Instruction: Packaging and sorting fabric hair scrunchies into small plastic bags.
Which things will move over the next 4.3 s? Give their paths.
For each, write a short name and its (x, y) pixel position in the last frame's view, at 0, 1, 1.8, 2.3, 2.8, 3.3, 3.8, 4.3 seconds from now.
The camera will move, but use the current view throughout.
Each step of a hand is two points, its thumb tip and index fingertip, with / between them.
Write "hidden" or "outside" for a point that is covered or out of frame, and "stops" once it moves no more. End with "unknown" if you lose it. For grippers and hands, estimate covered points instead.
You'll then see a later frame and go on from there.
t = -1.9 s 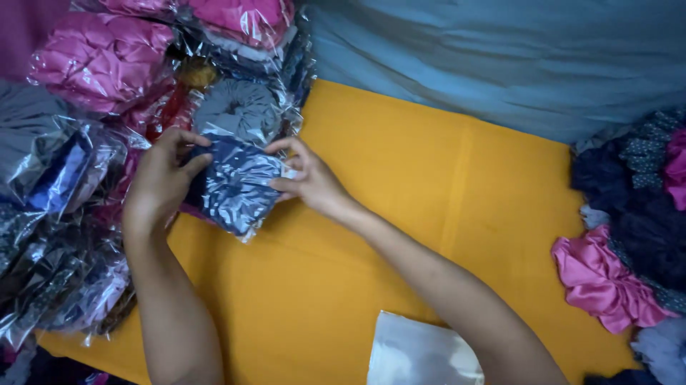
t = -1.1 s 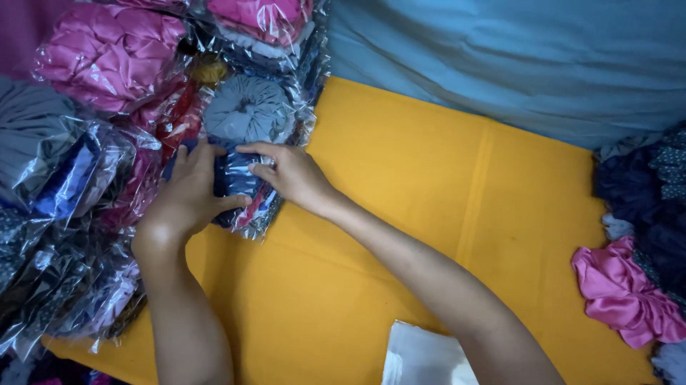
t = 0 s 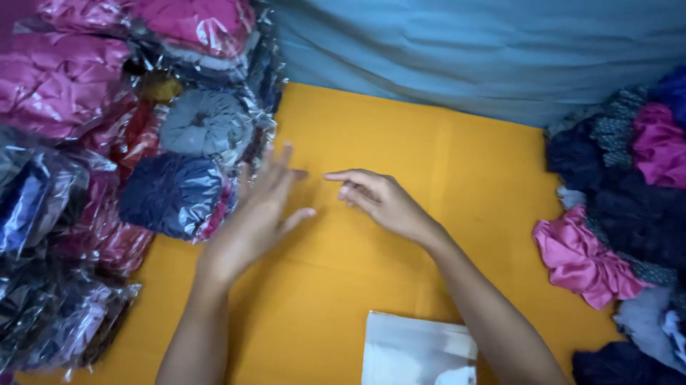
navy satin scrunchie: (620, 367) (620, 367) outside (578, 265) (476, 189) (479, 198) (469, 173) (471, 173)
left hand: (310, 215)/(301, 182) (604, 359)/(626, 344) (622, 362)/(645, 337) (560, 242)/(581, 221) (455, 185)/(455, 161) (439, 187)/(442, 172) (426, 188)/(452, 175) (442, 191)/(447, 187)
right hand: (345, 193)/(330, 179) outside outside (632, 296)/(657, 273) (518, 189)/(526, 172) (438, 210)/(449, 188) (474, 212)/(462, 200) (475, 209)/(471, 203)

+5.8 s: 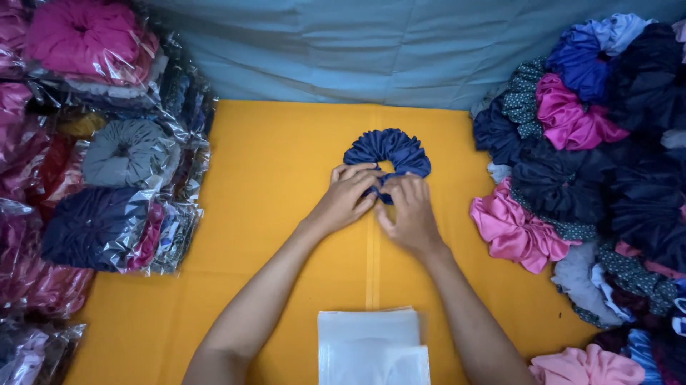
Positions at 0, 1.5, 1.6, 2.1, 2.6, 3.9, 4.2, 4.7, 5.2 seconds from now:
right hand: (381, 205)/(381, 193) (405, 196)/(402, 193) (409, 197)/(405, 194) (403, 198)/(399, 192) (391, 203)/(387, 195) (405, 198)/(401, 195) (379, 208)/(382, 191) (385, 209)/(384, 193) (398, 202)/(396, 195)

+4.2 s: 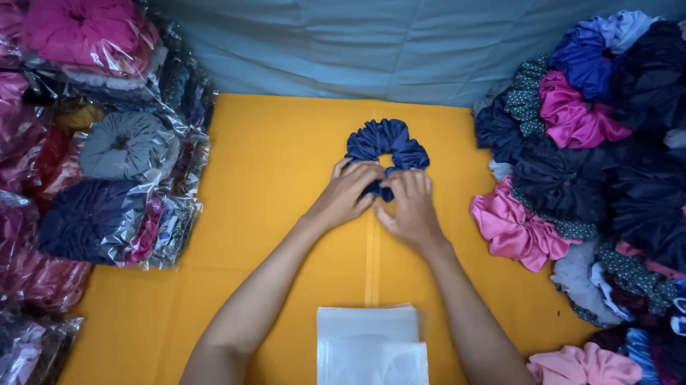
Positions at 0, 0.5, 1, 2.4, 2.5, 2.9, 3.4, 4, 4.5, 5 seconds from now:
right hand: (380, 205)/(383, 188) (386, 206)/(385, 190) (399, 199)/(397, 192) (383, 203)/(381, 187) (394, 198)/(387, 190) (382, 203)/(385, 189) (405, 192)/(401, 194) (401, 190)/(397, 190) (388, 198)/(382, 182) (396, 199)/(392, 188)

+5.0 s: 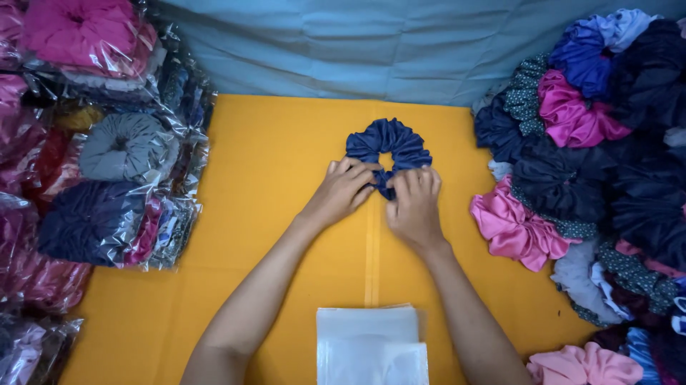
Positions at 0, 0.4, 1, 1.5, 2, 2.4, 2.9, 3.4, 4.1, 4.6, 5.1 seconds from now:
left hand: (374, 190)/(373, 186) (368, 190)/(367, 185) (363, 187)/(369, 181) (365, 192)/(369, 180) (376, 190)/(372, 186) (369, 187)/(367, 183) (369, 193)/(372, 181) (361, 197)/(372, 181) (366, 197)/(368, 180) (370, 187)/(371, 184) (367, 187)/(372, 180)
right hand: (394, 199)/(390, 188) (405, 191)/(404, 192) (408, 191)/(402, 188) (385, 194)/(381, 188) (379, 200)/(377, 185) (406, 191)/(405, 191) (397, 193)/(392, 191) (381, 196)/(378, 181) (386, 197)/(383, 187) (372, 206)/(375, 185) (404, 190)/(399, 187)

